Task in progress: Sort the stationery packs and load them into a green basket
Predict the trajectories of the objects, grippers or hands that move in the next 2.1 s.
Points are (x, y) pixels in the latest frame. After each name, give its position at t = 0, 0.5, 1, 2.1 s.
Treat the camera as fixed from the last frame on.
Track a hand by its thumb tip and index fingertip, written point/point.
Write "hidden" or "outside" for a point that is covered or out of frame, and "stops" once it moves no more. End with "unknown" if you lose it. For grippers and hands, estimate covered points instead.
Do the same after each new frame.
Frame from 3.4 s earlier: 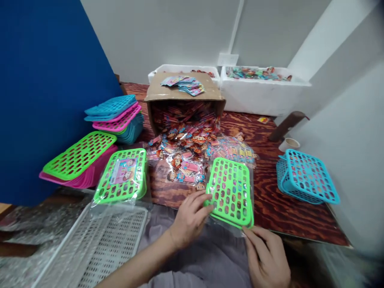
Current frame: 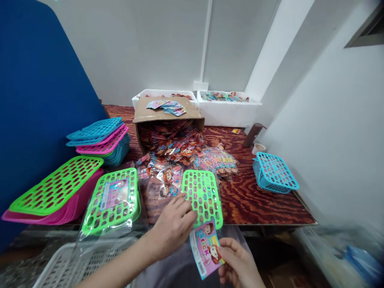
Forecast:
colorful cartoon label card: (206, 249) (209, 263) (213, 263) (200, 190)
left hand: (193, 218)/(196, 221) (197, 222)/(196, 224) (204, 225)/(200, 230) (200, 236)/(198, 244)
right hand: (216, 245)/(217, 249) (222, 259)/(224, 262) (222, 259)/(224, 262) (197, 212)/(192, 198)

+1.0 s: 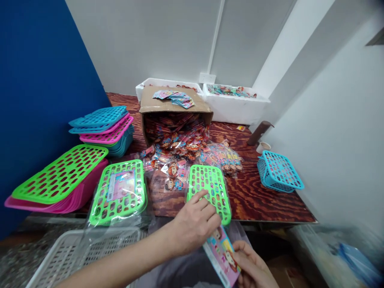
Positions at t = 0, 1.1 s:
colorful cartoon label card: (223, 255) (208, 185)
left hand: (218, 220)/(212, 224) (215, 231)/(211, 237)
right hand: (234, 253)/(233, 255) (204, 205)/(201, 192)

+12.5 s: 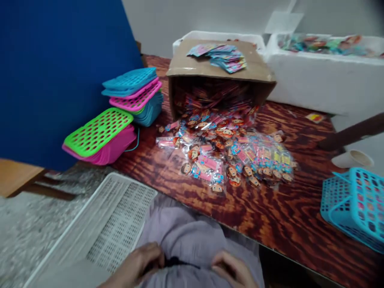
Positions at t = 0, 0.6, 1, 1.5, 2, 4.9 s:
left hand: (160, 265)/(157, 268) (162, 273)/(161, 255) (162, 280)/(164, 265) outside/(146, 275) outside/(153, 278) (137, 282)/(153, 264)

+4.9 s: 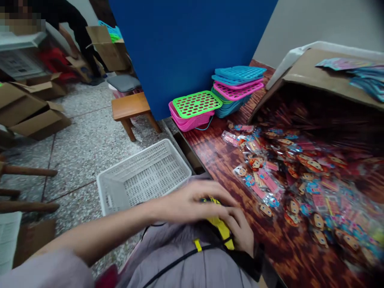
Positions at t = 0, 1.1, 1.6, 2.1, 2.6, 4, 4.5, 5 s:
yellow cartoon waist bag: (220, 226) (197, 222) (195, 220) (196, 220) (194, 221) (205, 214) (206, 218) (203, 214)
white power bank with cable: hidden hidden hidden hidden hidden hidden (193, 217) (191, 209)
left hand: (229, 219)/(233, 218) (168, 211)/(167, 208) (171, 213)/(170, 207) (165, 210)/(173, 210) (165, 212)/(161, 217) unknown

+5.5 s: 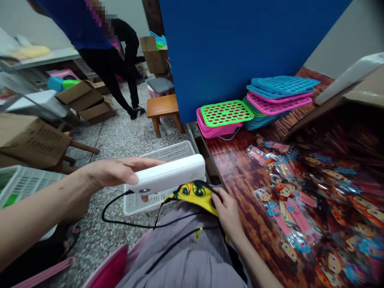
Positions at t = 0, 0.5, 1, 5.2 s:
yellow cartoon waist bag: (201, 198) (173, 139) (166, 136) (215, 165)
white power bank with cable: (168, 174) (179, 215) (182, 221) hidden
left hand: (137, 186)/(171, 169) (152, 229)/(183, 210) (161, 238)/(186, 213) unknown
right hand: (213, 195)/(208, 193) (190, 137)/(190, 137) (179, 140)/(181, 138) (219, 184)/(220, 175)

